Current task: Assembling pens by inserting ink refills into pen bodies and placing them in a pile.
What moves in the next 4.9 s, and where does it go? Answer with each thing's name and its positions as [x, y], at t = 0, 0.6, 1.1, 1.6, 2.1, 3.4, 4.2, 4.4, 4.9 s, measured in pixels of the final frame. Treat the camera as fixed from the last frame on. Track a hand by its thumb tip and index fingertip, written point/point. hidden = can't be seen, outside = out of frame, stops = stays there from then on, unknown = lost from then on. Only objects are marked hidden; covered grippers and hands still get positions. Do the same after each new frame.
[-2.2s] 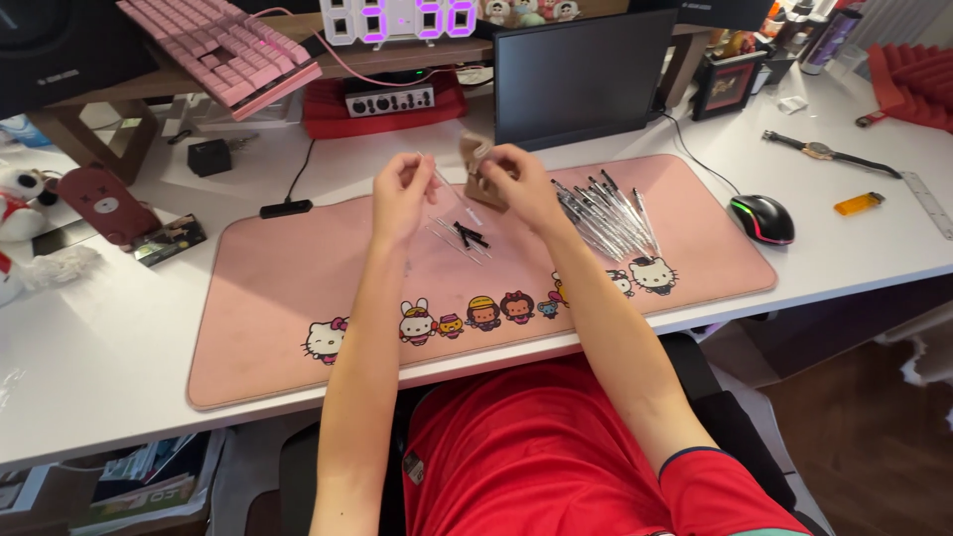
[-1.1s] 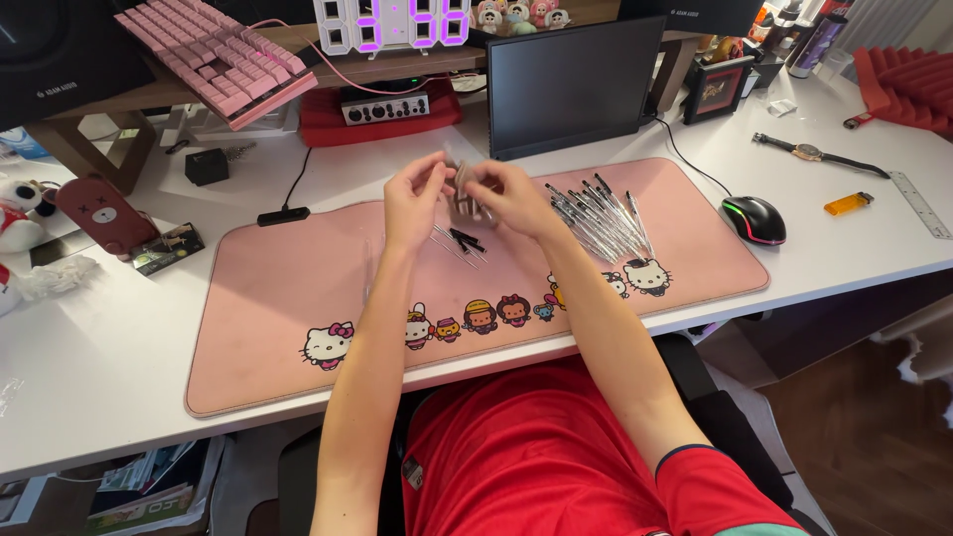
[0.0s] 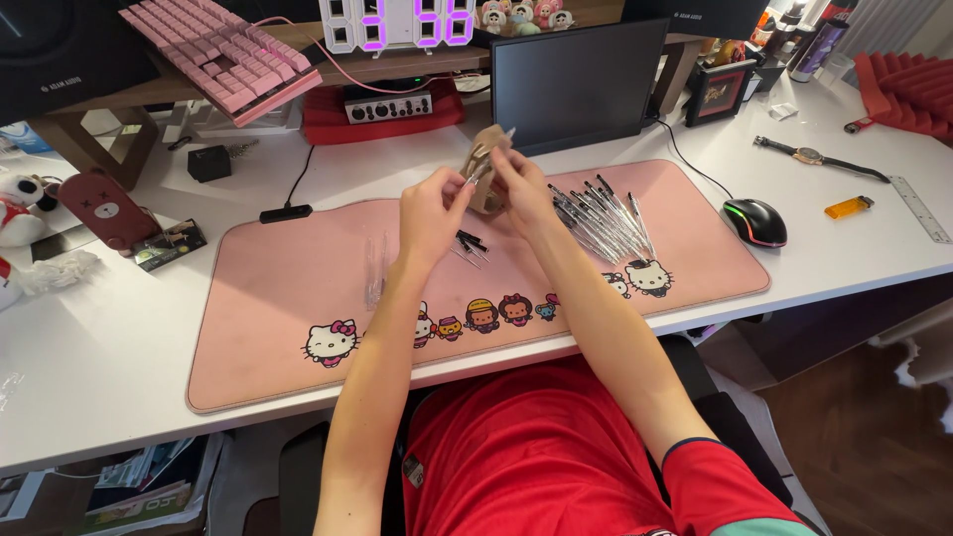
brown cloth: [487, 170] [492, 169] [487, 176] [479, 170] [498, 164] [489, 172] [453, 199] [472, 193] [472, 193]
clear pen barrel: [488, 159] [481, 166] [458, 161] [468, 176] [477, 175] [478, 173] [397, 110] [372, 129] [342, 161]
left hand: [472, 188]/[465, 188] [463, 183]/[460, 182] [452, 164]/[454, 153] [463, 170]/[476, 190] [462, 178]/[469, 196] [466, 194]/[460, 192] [376, 142]/[373, 137] [339, 138]/[338, 135] [321, 138]/[334, 134]
right hand: [486, 144]/[483, 155] [507, 142]/[504, 148] [504, 146]/[502, 151] [476, 156]/[474, 161] [512, 139]/[504, 152] [497, 145]/[495, 162] [452, 197]/[451, 192] [427, 232]/[425, 230] [413, 256]/[415, 258]

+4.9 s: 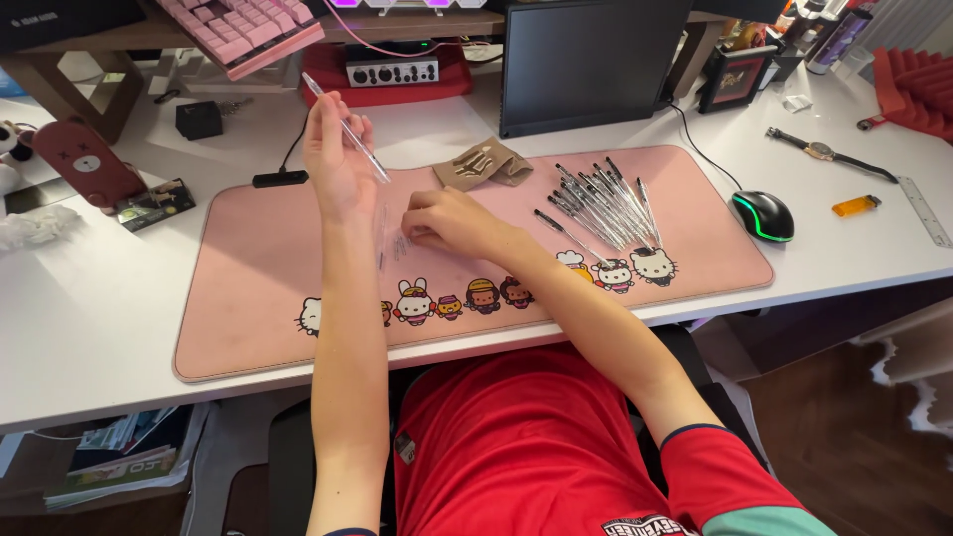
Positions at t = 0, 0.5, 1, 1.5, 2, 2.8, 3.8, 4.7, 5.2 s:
clear pen barrel: [345, 128] [354, 130] [391, 133] [457, 130] [462, 134] [489, 153] [334, 224] [330, 236] [330, 236]
left hand: [324, 101]/[338, 98] [329, 102]/[345, 98] [369, 108]/[378, 104] [428, 133]/[424, 126] [441, 139]/[436, 131] [477, 175]/[469, 168] [340, 207]/[329, 207] [348, 166]/[346, 168] [436, 169]/[440, 174]
right hand: [414, 233]/[416, 236] [423, 245]/[422, 236] [462, 168]/[453, 148] [518, 123]/[522, 122] [517, 123]/[519, 123] [514, 125]/[515, 112] [444, 219]/[447, 209] [432, 179]/[438, 178] [454, 155]/[454, 151]

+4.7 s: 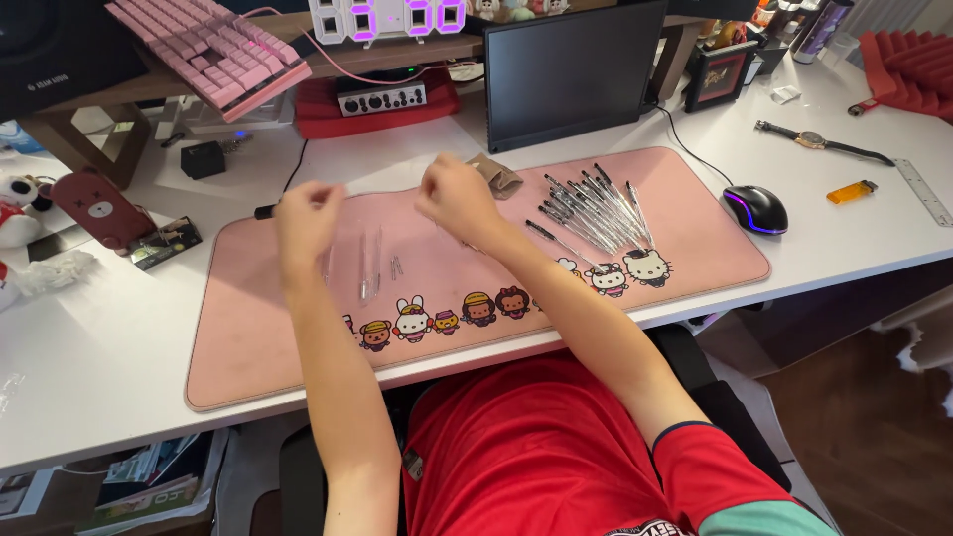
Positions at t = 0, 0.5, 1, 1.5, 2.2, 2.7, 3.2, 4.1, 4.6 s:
brown cloth: [494, 177] [494, 177] [473, 178] [467, 142] [460, 149] [460, 150] [468, 155] [488, 150] [468, 173]
thin white ink refill: hidden [436, 179] [425, 155] [472, 144] [476, 139] [460, 135] [476, 139] [473, 159] [439, 146]
left hand: [341, 189]/[340, 191] [425, 185]/[430, 190] [422, 181]/[431, 183] [474, 172]/[473, 174] [460, 163]/[465, 167] [453, 163]/[455, 171] [467, 168]/[466, 178] [465, 175]/[466, 178] [447, 156]/[445, 155]
right hand: [423, 195]/[429, 194] [442, 171]/[442, 167] [441, 189]/[445, 186] [476, 131]/[472, 132] [473, 135]/[468, 141] [479, 134]/[467, 130] [467, 145]/[466, 146] [491, 124]/[490, 133] [450, 162]/[454, 157]

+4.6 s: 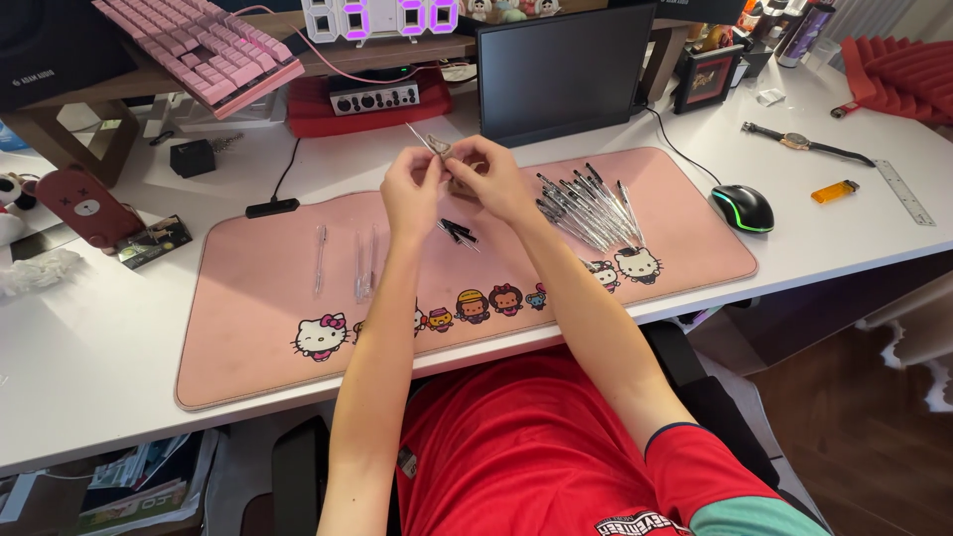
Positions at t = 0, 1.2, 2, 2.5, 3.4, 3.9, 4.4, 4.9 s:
clear pen barrel: [319, 259] [319, 259] [319, 259] [319, 259] [319, 259] [318, 260] [319, 209] [409, 177]
thin white ink refill: [432, 147] [409, 141] [376, 146] [424, 161] [474, 148] [483, 138] [488, 140] [492, 139]
left hand: [440, 158]/[438, 156] [415, 140]/[414, 138] [376, 137]/[375, 130] [424, 161]/[416, 154] [331, 179]/[322, 184] [319, 233]/[307, 254] [327, 184]/[319, 213] [406, 146]/[415, 139]
right hand: [443, 163]/[447, 158] [451, 165]/[458, 163] [472, 162]/[466, 158] [448, 160]/[445, 157] [456, 152]/[450, 152] [481, 138]/[505, 106] [486, 137]/[508, 101] [492, 137]/[520, 103]

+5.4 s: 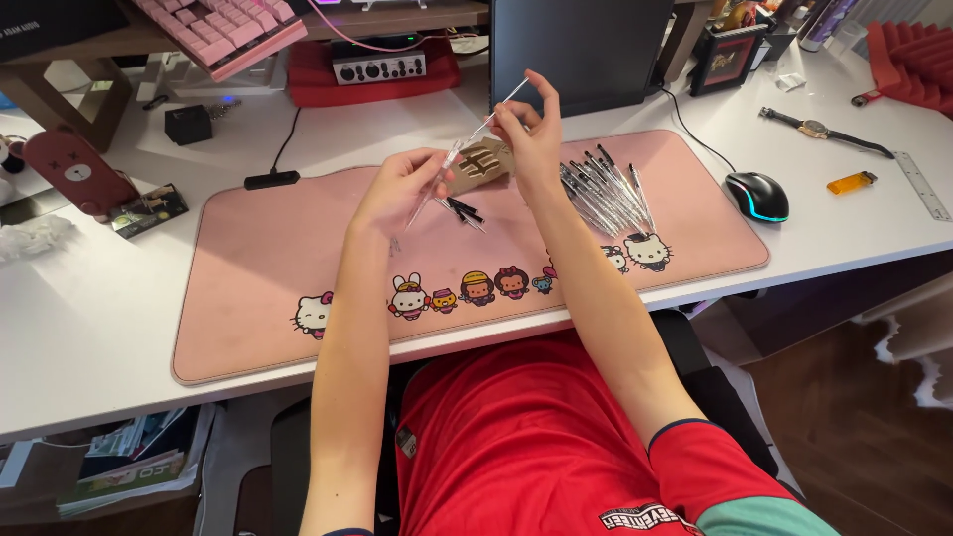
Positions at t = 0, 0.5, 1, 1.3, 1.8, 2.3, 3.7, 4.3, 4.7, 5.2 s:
brown cloth: [478, 165] [478, 165] [478, 165] [478, 165] [478, 165] [478, 165] [478, 165] [465, 163] [495, 128] [480, 137]
clear pen barrel: [432, 188] [435, 187] [431, 185] [430, 184] [414, 180] [323, 190] [319, 228] stops
thin white ink refill: [494, 113] [495, 112] [455, 144] [435, 175] [415, 177] [323, 190] [319, 228] stops
black pen cap piece: hidden hidden hidden hidden hidden hidden [423, 139] [429, 131] [470, 127] [471, 140]
left hand: [444, 155]/[459, 162] [448, 158]/[462, 167] [443, 153]/[454, 154] [442, 151]/[453, 151] [423, 142]/[431, 141] [323, 185]/[320, 187] [418, 158]/[417, 161] [427, 149]/[427, 151] [467, 144]/[468, 140] [469, 149]/[468, 144]
right hand: [499, 106]/[524, 74] [498, 108]/[522, 76] [462, 130]/[468, 108] [459, 135]/[453, 128] [444, 148]/[433, 126] [444, 203]/[461, 198] [452, 161]/[452, 152] [463, 171]/[466, 170] [494, 121]/[490, 118] [481, 129]/[477, 134]

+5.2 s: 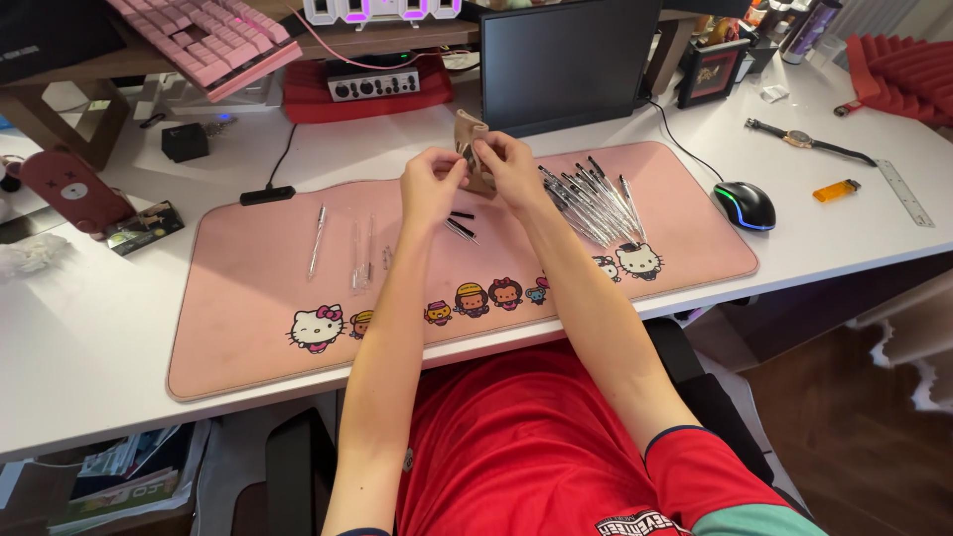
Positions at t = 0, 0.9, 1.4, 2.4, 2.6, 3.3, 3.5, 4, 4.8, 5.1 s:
brown cloth: [474, 153] [465, 158] [470, 154] [476, 153] [477, 153] [475, 153] [474, 154] [474, 155] [467, 184] [467, 184]
black pen cap piece: [466, 153] [458, 152] [435, 155] [469, 153] [471, 154] [468, 156] [465, 153] [467, 154] [454, 141] [467, 153]
left hand: [464, 163]/[463, 158] [458, 152]/[450, 144] [419, 138]/[426, 135] [466, 162]/[458, 161] [465, 159]/[458, 162] [468, 161]/[461, 165] [468, 156]/[465, 171] [459, 153]/[458, 167] [445, 152]/[451, 169] [462, 160]/[462, 178]

